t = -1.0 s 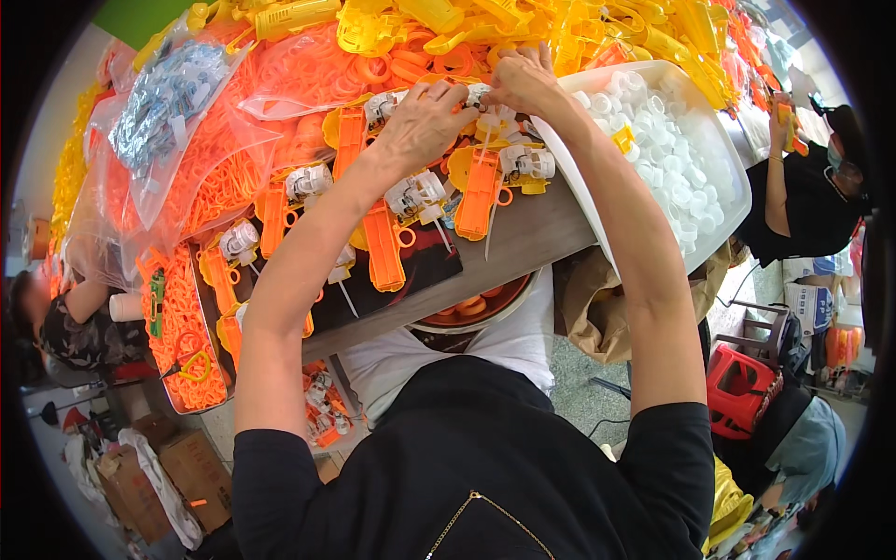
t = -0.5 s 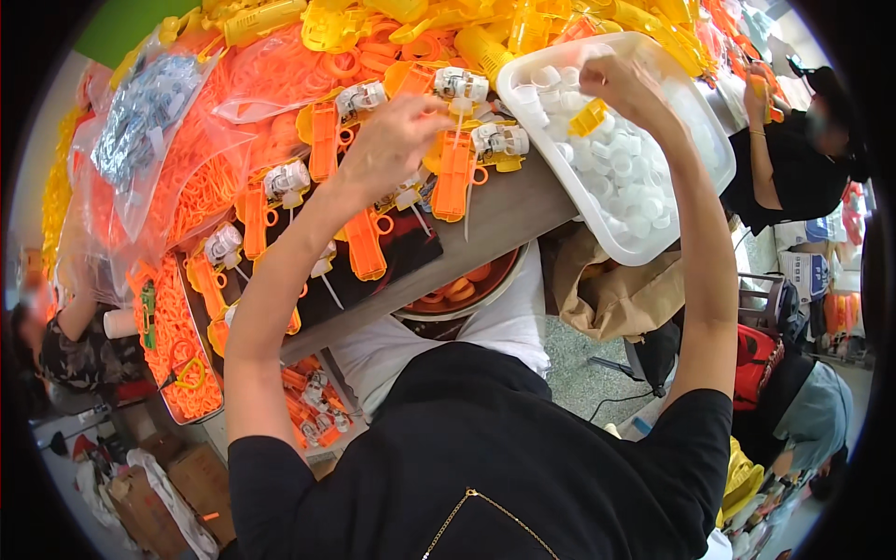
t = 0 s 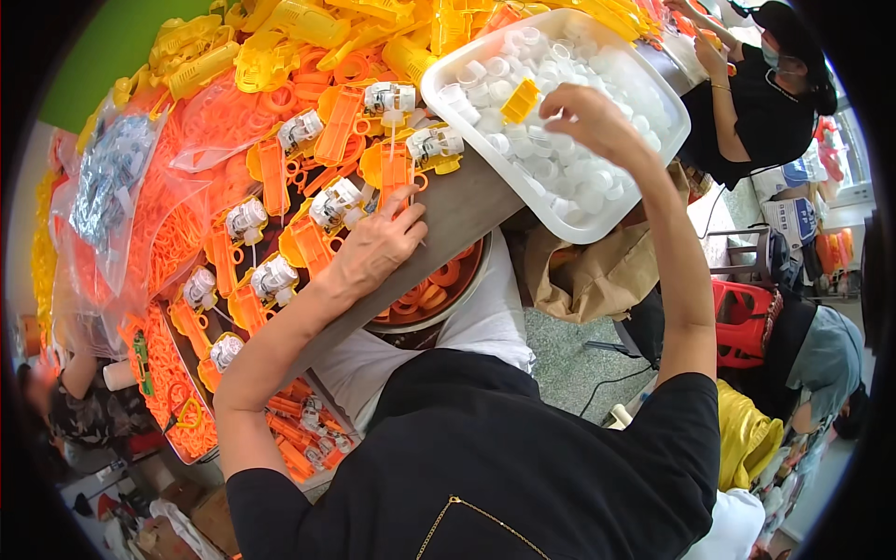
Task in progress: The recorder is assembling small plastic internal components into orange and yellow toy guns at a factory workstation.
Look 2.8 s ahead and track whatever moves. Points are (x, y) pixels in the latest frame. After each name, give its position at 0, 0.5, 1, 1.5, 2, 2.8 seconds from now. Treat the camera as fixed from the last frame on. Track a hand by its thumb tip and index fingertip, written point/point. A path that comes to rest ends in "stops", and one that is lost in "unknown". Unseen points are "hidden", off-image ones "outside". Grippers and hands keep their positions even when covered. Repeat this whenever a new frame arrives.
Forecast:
translucent white plastic cap: hidden (506, 147) (443, 194) (458, 193) (456, 204) hidden
left hand: (407, 237)/(412, 230) (415, 226)/(416, 218) (428, 186)/(425, 174) (431, 200)/(426, 193) (443, 212)/(439, 202) (415, 201)/(418, 175)
right hand: (549, 123)/(550, 115) (526, 147)/(503, 133) (458, 182)/(430, 188) (473, 188)/(453, 174) (465, 194)/(450, 190) (447, 243)/(449, 230)

